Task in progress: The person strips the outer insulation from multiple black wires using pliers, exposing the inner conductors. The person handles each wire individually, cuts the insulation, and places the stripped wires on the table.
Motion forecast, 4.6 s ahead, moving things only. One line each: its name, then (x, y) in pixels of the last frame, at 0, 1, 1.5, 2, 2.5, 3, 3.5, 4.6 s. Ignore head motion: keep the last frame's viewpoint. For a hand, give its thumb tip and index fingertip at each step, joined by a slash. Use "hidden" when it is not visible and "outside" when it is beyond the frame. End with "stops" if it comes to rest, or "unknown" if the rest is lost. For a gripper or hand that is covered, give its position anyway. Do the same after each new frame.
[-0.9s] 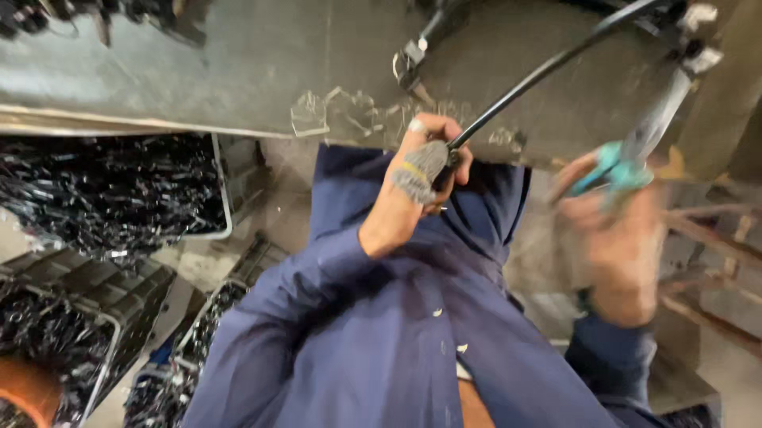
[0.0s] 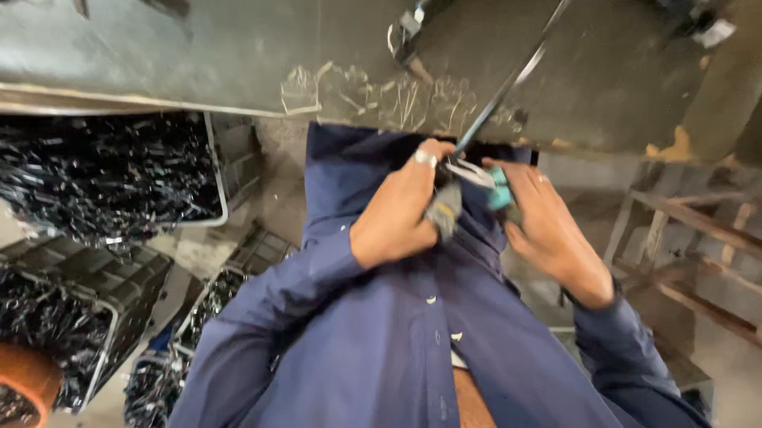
teal-handled pliers: (491, 183) (473, 194) (463, 202) (482, 185) (517, 194) (542, 80) outside outside
black sleeved wire with key switch: (506, 86) (539, 98) (542, 105) (557, 87) (209, 81) hidden hidden hidden
black sleeved wire with key switch: hidden hidden hidden hidden hidden outside (664, 134) (706, 80)
left hand: (451, 195)/(453, 152) (419, 171)/(420, 151) (432, 198)/(439, 163) (427, 206)/(444, 126) (275, 114)/(240, 65) outside (511, 204)/(533, 179) (505, 190)/(522, 151)
right hand: (510, 220)/(493, 161) (478, 210)/(485, 191) (461, 209)/(467, 181) (479, 206)/(479, 172) (500, 181)/(513, 156) (574, 103)/(584, 55) outside (594, 129)/(587, 128)

